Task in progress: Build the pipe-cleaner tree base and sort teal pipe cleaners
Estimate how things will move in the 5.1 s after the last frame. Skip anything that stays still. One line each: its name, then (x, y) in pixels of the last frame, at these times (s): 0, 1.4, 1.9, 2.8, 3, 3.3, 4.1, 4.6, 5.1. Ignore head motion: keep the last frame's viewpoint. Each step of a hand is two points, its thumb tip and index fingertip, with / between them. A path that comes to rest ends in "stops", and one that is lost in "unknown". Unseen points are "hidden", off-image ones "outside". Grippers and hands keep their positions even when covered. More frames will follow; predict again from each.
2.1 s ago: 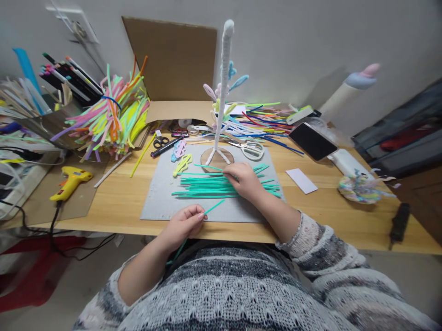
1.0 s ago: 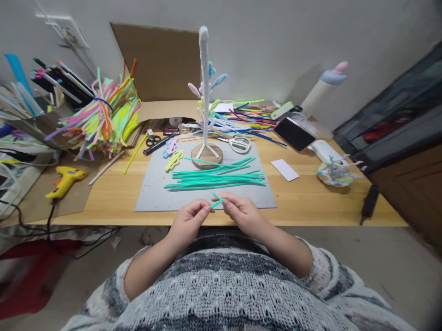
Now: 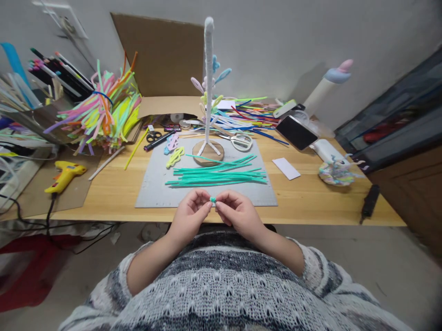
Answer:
long teal pipe cleaner strand: (211, 200) (207, 212) (205, 212) (206, 225) (204, 224) (214, 223) (211, 219) (208, 218) (154, 249)
teal pipe cleaner: (215, 200) (236, 229) (233, 229) (215, 227) (227, 227) (238, 243) (244, 241) (262, 236) (227, 213)
left hand: (215, 201)/(209, 200) (212, 213)/(218, 210) (209, 213)/(209, 216) (208, 229)/(206, 233) (212, 227)/(208, 232) (209, 227)/(207, 233) (210, 221)/(206, 227) (212, 222)/(207, 224) (189, 225)/(182, 229)
right hand: (215, 203)/(217, 205) (214, 209)/(219, 212) (212, 212)/(216, 214) (215, 233)/(225, 238) (217, 228)/(223, 230) (217, 225)/(223, 223) (216, 218)/(221, 218) (216, 222)/(221, 220) (244, 211)/(247, 216)

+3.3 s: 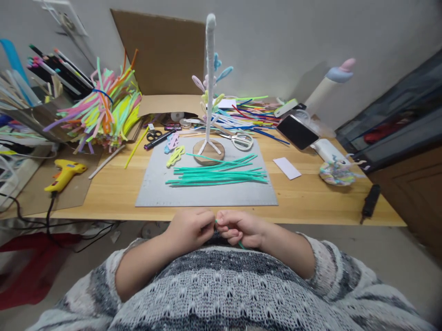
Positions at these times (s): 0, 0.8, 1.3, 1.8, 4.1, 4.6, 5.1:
long teal pipe cleaner strand: (215, 222) (211, 219) (209, 217) (154, 248) hidden hidden (155, 246)
teal pipe cleaner: (239, 243) (244, 240) (263, 236) (228, 212) hidden hidden (116, 212)
left hand: (210, 226)/(208, 232) (210, 221)/(207, 227) (213, 221)/(208, 223) (190, 224)/(182, 228) unknown
right hand: (218, 224)/(223, 222) (217, 218)/(222, 217) (217, 221)/(221, 219) (245, 211)/(248, 215) (225, 166)/(222, 167) (214, 167)/(214, 169) (213, 170)/(213, 171)

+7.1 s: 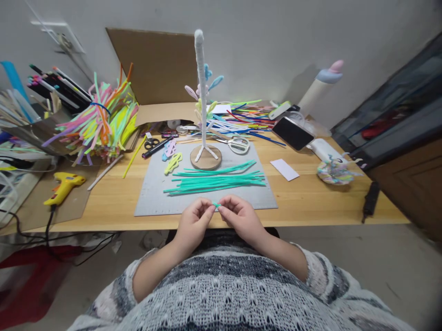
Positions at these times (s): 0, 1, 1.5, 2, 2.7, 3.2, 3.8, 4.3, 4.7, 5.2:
long teal pipe cleaner strand: hidden hidden hidden hidden hidden hidden hidden hidden (163, 230) (168, 242)
teal pipe cleaner: (213, 205) (213, 206) (216, 207) (214, 208) (208, 211) (207, 214) (207, 216) (212, 217) (211, 220) (206, 221)
teal pipe cleaner: (219, 206) (218, 206) (232, 234) (234, 234) (234, 231) (233, 230) (235, 231) (241, 241) (240, 244) (235, 239)
left hand: (215, 206)/(213, 210) (219, 208)/(214, 209) (215, 220)/(225, 213) (209, 219)/(221, 213) (211, 212)/(216, 210) (214, 215)/(219, 209) (212, 215)/(211, 218) (211, 218)/(214, 216) (213, 220)/(211, 222) (209, 222)/(208, 227)
right hand: (217, 207)/(219, 208) (217, 207)/(220, 211) (218, 209)/(221, 210) (217, 207)/(219, 210) (214, 209)/(217, 209) (214, 211)/(220, 214) (214, 213)/(220, 215) (218, 218)/(220, 222) (215, 219)/(219, 218) (215, 223)/(219, 227)

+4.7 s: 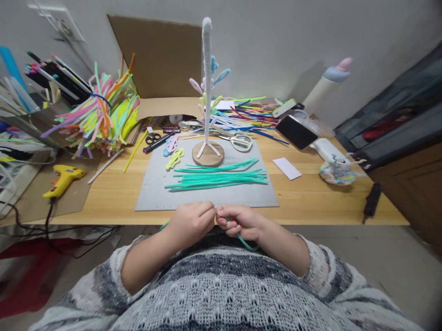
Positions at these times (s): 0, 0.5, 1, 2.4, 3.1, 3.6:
long teal pipe cleaner strand: (164, 225) (170, 237) (176, 250) hidden hidden hidden
teal pipe cleaner: (213, 216) (208, 217) (211, 219) hidden (212, 227) (212, 228)
teal pipe cleaner: (242, 241) (237, 236) (220, 220) (245, 243) (219, 227) (227, 228)
left hand: (215, 216)/(213, 218) (212, 219)/(210, 223) (212, 221)/(209, 223) (214, 218)/(216, 218) (214, 228)/(209, 235) (210, 231)/(205, 240)
right hand: (217, 215)/(221, 215) (218, 219)/(221, 223) (219, 226)/(225, 227) (218, 217)/(219, 221) (219, 229)/(222, 234) (233, 234)/(234, 240)

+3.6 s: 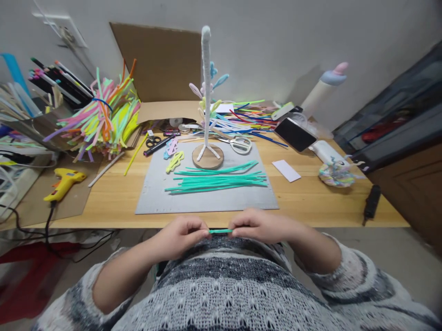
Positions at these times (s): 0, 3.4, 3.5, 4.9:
long teal pipe cleaner strand: hidden (199, 227) (196, 229) (240, 233)
teal pipe cleaner: (212, 232) (272, 223) (269, 223) (279, 226)
teal pipe cleaner: (227, 231) (298, 160) (307, 164) (276, 158)
right hand: (233, 237)/(234, 243) (278, 162)/(271, 154) (258, 155)/(253, 153) (258, 154)/(251, 152)

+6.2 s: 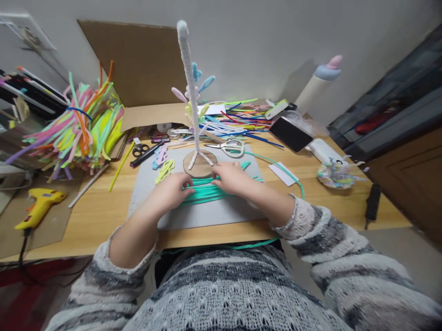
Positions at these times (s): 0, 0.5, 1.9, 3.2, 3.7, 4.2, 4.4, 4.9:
bunch of teal pipe cleaners: (209, 190) (206, 191) (209, 189) (173, 201) (113, 176) (114, 174) (114, 181) (114, 181)
teal pipe cleaner: hidden hidden hidden (234, 185) (232, 182) (219, 169) (217, 160) (239, 154)
left hand: (191, 189)/(192, 188) (194, 186)/(195, 185) (201, 186)/(201, 183) (157, 210)/(154, 210) (123, 177)/(116, 185) (147, 176)/(138, 167) (193, 174)/(192, 167) (198, 170)/(200, 172)
right hand: (214, 182)/(214, 179) (222, 179)/(220, 176) (238, 165)/(236, 170) (235, 175)/(232, 180) (236, 174)/(229, 178) (218, 169)/(215, 170) (218, 160)/(216, 162) (202, 171)/(200, 170)

